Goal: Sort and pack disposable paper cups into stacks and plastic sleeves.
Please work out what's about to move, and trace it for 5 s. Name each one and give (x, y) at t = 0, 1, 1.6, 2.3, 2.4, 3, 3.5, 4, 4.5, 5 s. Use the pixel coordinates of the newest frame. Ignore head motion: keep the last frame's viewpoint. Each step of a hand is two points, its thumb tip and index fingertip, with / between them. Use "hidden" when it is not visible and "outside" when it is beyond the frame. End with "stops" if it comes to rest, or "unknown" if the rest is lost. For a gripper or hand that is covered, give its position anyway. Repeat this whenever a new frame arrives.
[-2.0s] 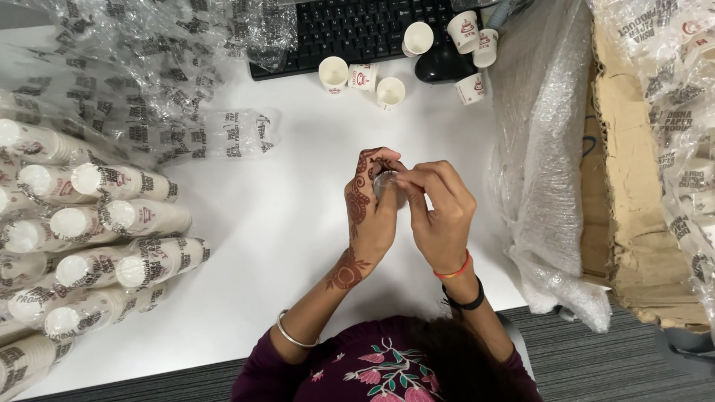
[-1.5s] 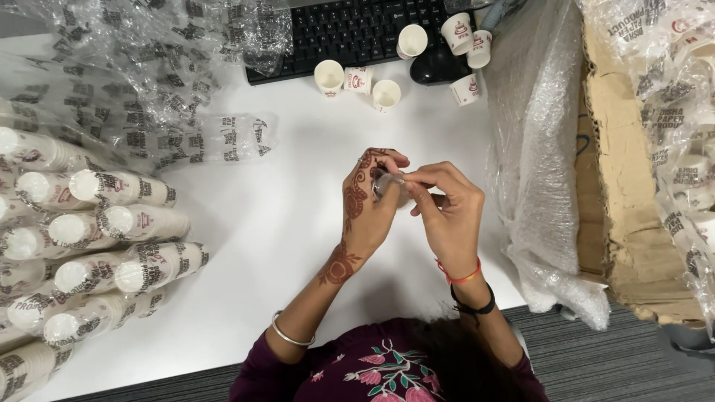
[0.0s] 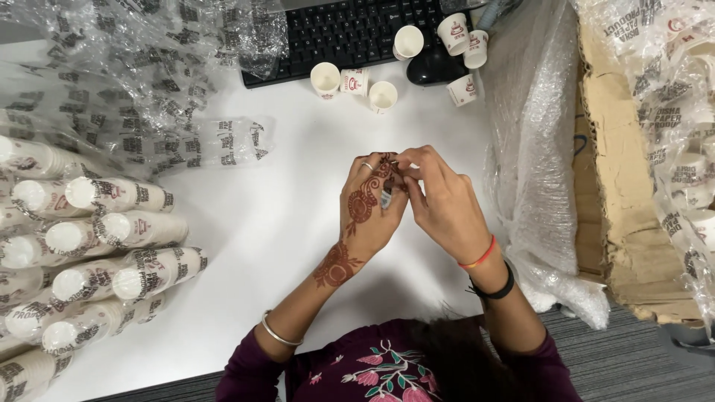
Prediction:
stack of paper cups in a plastic sleeve: (388, 190) (375, 178) (286, 239) (156, 231) (149, 232) (109, 219) (149, 216) stops
crumpled clear printed plastic sleeves: hidden hidden hidden hidden hidden hidden hidden (679, 139) (679, 139) outside
left hand: (402, 187)/(402, 168) (380, 184)/(363, 160) (240, 224)/(267, 214) (163, 288)/(190, 263) (155, 285)/(183, 255) (115, 268)/(148, 243) (231, 248)/(247, 235) (419, 242)/(415, 224) (626, 164)/(627, 142) outside
right hand: (408, 178)/(406, 156) (390, 213)/(417, 159) (280, 268)/(256, 221) (169, 262)/(157, 223) (164, 262)/(151, 224) (128, 256)/(78, 163) (245, 238)/(239, 169) (420, 262)/(422, 231) outside (705, 206)/outside

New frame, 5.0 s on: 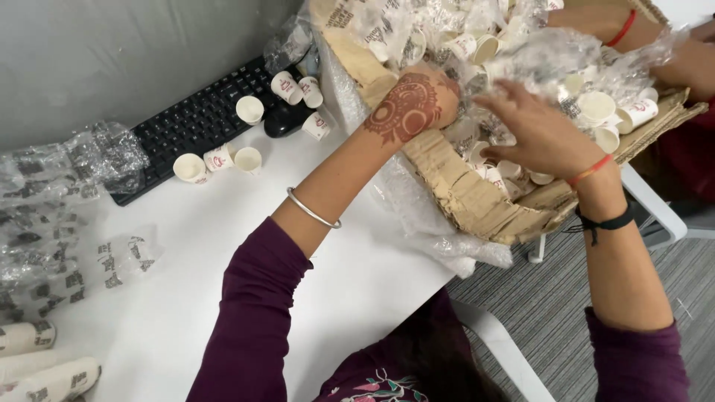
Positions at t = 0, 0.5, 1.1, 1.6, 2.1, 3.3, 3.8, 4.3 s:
crumpled clear printed plastic sleeves: (492, 78) (510, 100) (520, 103) (514, 37) (515, 10) hidden hidden hidden
left hand: (473, 88)/(459, 67) (464, 101)/(443, 102) (484, 161)/(510, 68) (498, 38)/(500, 17) (438, 68)/(433, 37) unknown
right hand: (485, 154)/(478, 101) (511, 181)/(527, 145) (494, 163)/(515, 116) (498, 66)/(515, 33) (502, 58)/outside (393, 78)/(379, 37) (394, 99)/(387, 54) (406, 101)/(400, 82)

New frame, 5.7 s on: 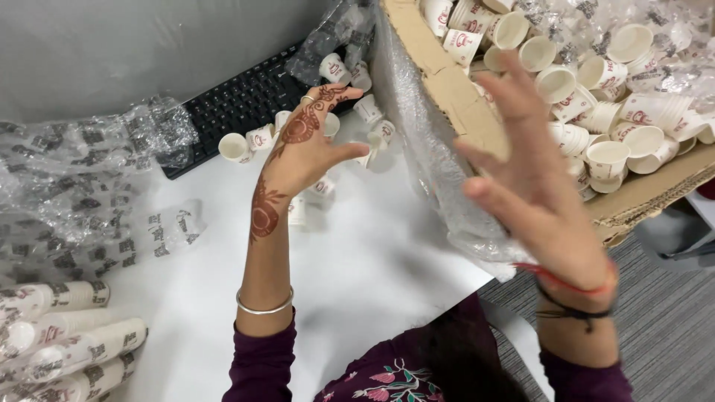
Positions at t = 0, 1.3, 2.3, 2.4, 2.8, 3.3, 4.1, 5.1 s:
small bunch of white paper cups: hidden (469, 97) (358, 211) (356, 224) (340, 223) (329, 233) (329, 233) (314, 215)
white paper cup with red print: hidden hidden hidden (345, 296) (358, 349) (361, 352) (328, 245) (313, 228)
handful of white paper cups: hidden hidden hidden hidden hidden (496, 75) (510, 47) (323, 169)
left hand: (366, 153)/(358, 95) (498, 48)/(479, 30) (381, 241)/(357, 183) (381, 253)/(351, 197) (367, 263)/(365, 223) (359, 365)/(374, 338) (339, 282)/(325, 242) (374, 282)/(317, 244)
right hand: (465, 179)/(483, 77) (475, 125)/(471, 93) (467, 110)/(455, 92) (469, 110)/(456, 92) (466, 99)/(462, 88) (459, 102)/(492, 60) (500, 85)/(510, 46) (436, 215)/(435, 181)

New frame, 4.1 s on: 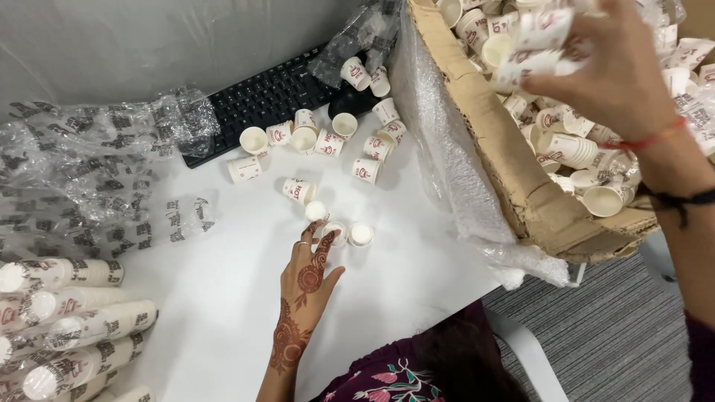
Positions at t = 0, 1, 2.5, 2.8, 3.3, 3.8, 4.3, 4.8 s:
small bunch of white paper cups: (337, 223) (322, 204) (328, 199) (328, 199) (328, 199) (328, 199) hidden hidden
white paper cup with red print: (333, 233) (320, 216) (330, 200) (330, 200) (330, 200) hidden hidden hidden
handful of white paper cups: (534, 47) (334, 158) stops
bunch of nested white paper cups: hidden hidden (460, 26) (460, 31) outside (349, 187) (288, 213) (288, 213)
white paper cup with red print: hidden hidden hidden hidden hidden hidden (318, 249) (300, 268)
white paper cup with red print: hidden hidden hidden hidden hidden hidden (354, 208) (328, 230)
left hand: (342, 271)/(331, 231) (376, 274)/(323, 232) (375, 237)/(316, 201) (369, 233)/(311, 200) (360, 245)/(302, 209) (367, 260)/(305, 221) (345, 258)/(292, 228) (316, 274)/(284, 251)
right hand: (519, 85)/(533, 45) (442, 211)/(443, 177) (452, 59)/(443, 31) (460, 52)/(445, 37) (506, 31)/outside (350, 206)/(352, 156) (364, 224)/(371, 192) (343, 247)/(343, 227)

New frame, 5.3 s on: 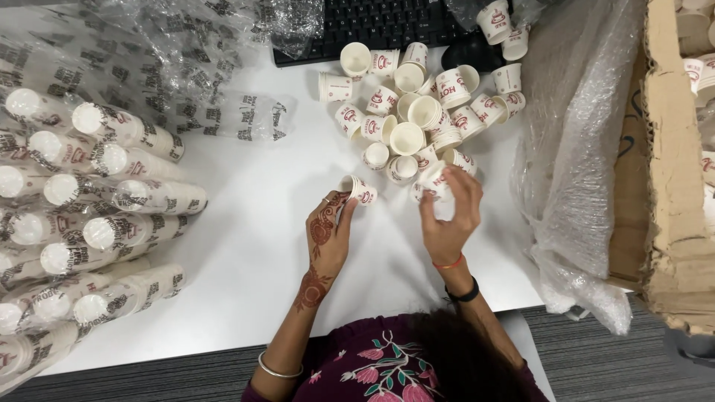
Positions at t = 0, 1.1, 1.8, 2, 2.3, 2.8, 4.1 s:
white paper cup with red print: (359, 190) (369, 197) (389, 199) (397, 205) (359, 193) (359, 202) (350, 205)
white paper cup with red print: (432, 185) (492, 190) (492, 190) (492, 190) (492, 190) (466, 191) (490, 141)
short stack of nested paper cups: (402, 169) (420, 190) (422, 202) (413, 206) (359, 198) (359, 206) (350, 208)
short stack of nested paper cups: (459, 163) (459, 163) (459, 163) (459, 163) (459, 163) (459, 163) (450, 178)
left hand: (355, 202)/(354, 200) (365, 207)/(364, 201) (381, 213)/(387, 208) (389, 220)/(394, 215) (369, 209)/(359, 200) (371, 215)/(350, 202) (364, 217)/(342, 188)
right hand: (426, 191)/(445, 169) (415, 210)/(421, 181) (428, 213)/(431, 187) (417, 219)/(419, 192) (472, 195)/(490, 167) (451, 201)/(471, 168) (449, 195)/(448, 166)

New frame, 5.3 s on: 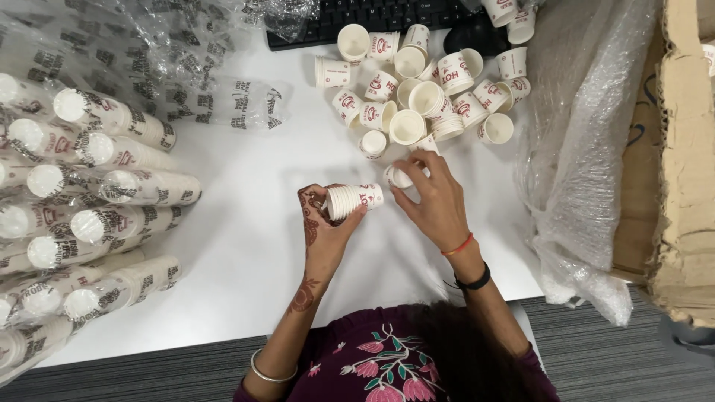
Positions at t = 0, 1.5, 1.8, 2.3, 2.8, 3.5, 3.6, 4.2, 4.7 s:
white paper cup with red print: (349, 201) (348, 205) (371, 206) hidden hidden (378, 196) stops
short stack of nested paper cups: (400, 175) (337, 205) hidden hidden hidden hidden hidden hidden hidden
white paper cup with red print: hidden (461, 177) (458, 184) (482, 168) (485, 165) (490, 160) stops
short stack of nested paper cups: (446, 125) (446, 125) (446, 125) (446, 125) (443, 123) (450, 216) (449, 217) (351, 195) (356, 210)
left hand: (363, 208)/(333, 191) (366, 215)/(347, 188) (372, 212)/(371, 183) (411, 222)/(409, 177) (402, 220)/(402, 194) (458, 246)/(460, 199) (457, 248)/(455, 200) (370, 219)/(349, 170) (376, 219)/(358, 184)
right hand: (395, 189)/(395, 164) (469, 188)/(473, 176) (475, 185)/(463, 164) (474, 185)/(484, 149) (456, 130)/(451, 112) (455, 203)/(463, 192) (449, 203)/(462, 187) (479, 168)/(490, 149) (399, 147)/(410, 141)

